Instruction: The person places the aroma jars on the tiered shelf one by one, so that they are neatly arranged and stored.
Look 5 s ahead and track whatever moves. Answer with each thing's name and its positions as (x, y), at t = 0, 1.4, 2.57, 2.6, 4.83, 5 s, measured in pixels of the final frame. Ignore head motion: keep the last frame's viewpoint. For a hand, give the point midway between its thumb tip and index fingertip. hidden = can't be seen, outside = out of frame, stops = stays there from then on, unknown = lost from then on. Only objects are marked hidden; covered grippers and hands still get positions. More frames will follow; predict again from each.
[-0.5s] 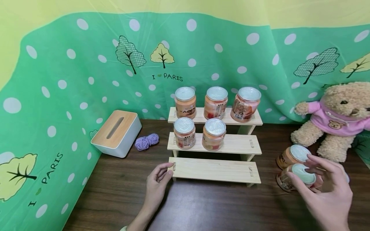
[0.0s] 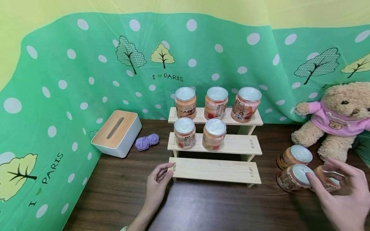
right hand: (328, 164) (354, 169) (342, 181) (342, 181) unknown

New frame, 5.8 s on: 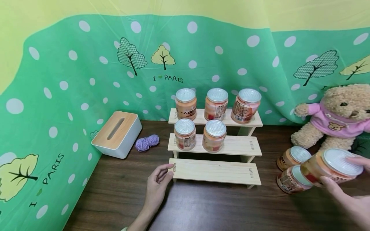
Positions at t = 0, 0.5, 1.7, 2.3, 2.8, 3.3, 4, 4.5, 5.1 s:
aroma jar with pink-red label: (331, 167) (309, 160) (273, 150) (257, 147) (252, 143) (248, 140) stops
right hand: (342, 162) (323, 157) (281, 150) (266, 147) (261, 144) (256, 141) stops

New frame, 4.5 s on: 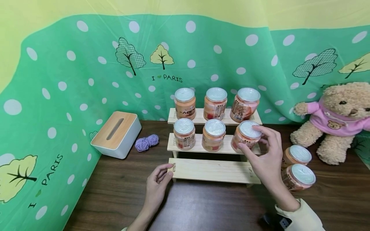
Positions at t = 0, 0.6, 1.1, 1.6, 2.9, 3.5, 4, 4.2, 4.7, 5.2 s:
right hand: (253, 136) (255, 137) (267, 141) (286, 151) (315, 170) (313, 178) (307, 180) (306, 180) (309, 181) (311, 180)

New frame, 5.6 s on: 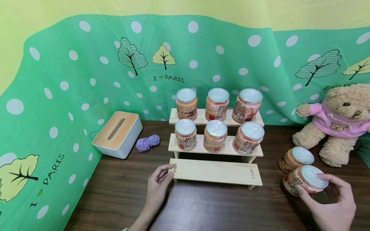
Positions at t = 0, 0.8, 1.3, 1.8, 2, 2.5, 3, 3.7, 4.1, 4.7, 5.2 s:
aroma jar with brown-pink label: (305, 180) (298, 178) (283, 175) (265, 175) (259, 175) (242, 175) (231, 175) (221, 171) (215, 169) (206, 167) (201, 165)
right hand: (320, 182) (312, 176) (294, 173) (274, 175) (267, 175) (250, 179) (239, 178) (227, 174) (220, 172) (211, 170) (207, 168)

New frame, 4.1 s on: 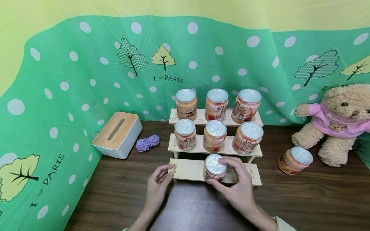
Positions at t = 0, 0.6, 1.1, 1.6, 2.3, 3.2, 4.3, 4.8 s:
aroma jar with brown-pink label: (214, 169) (206, 167) (201, 165) stops
right hand: (219, 172) (211, 170) (207, 168) (205, 167) (208, 167) (228, 172) (268, 165) (286, 160)

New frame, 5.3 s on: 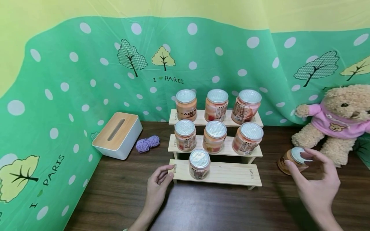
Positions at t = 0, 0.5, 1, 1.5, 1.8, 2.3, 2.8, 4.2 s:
aroma jar with orange label: (295, 161) (295, 161) (295, 161) (295, 161) (295, 160) (295, 160) (294, 161) (264, 175)
right hand: (306, 154) (312, 152) (312, 154) (306, 157) (304, 159) (305, 160) (305, 161) (271, 175)

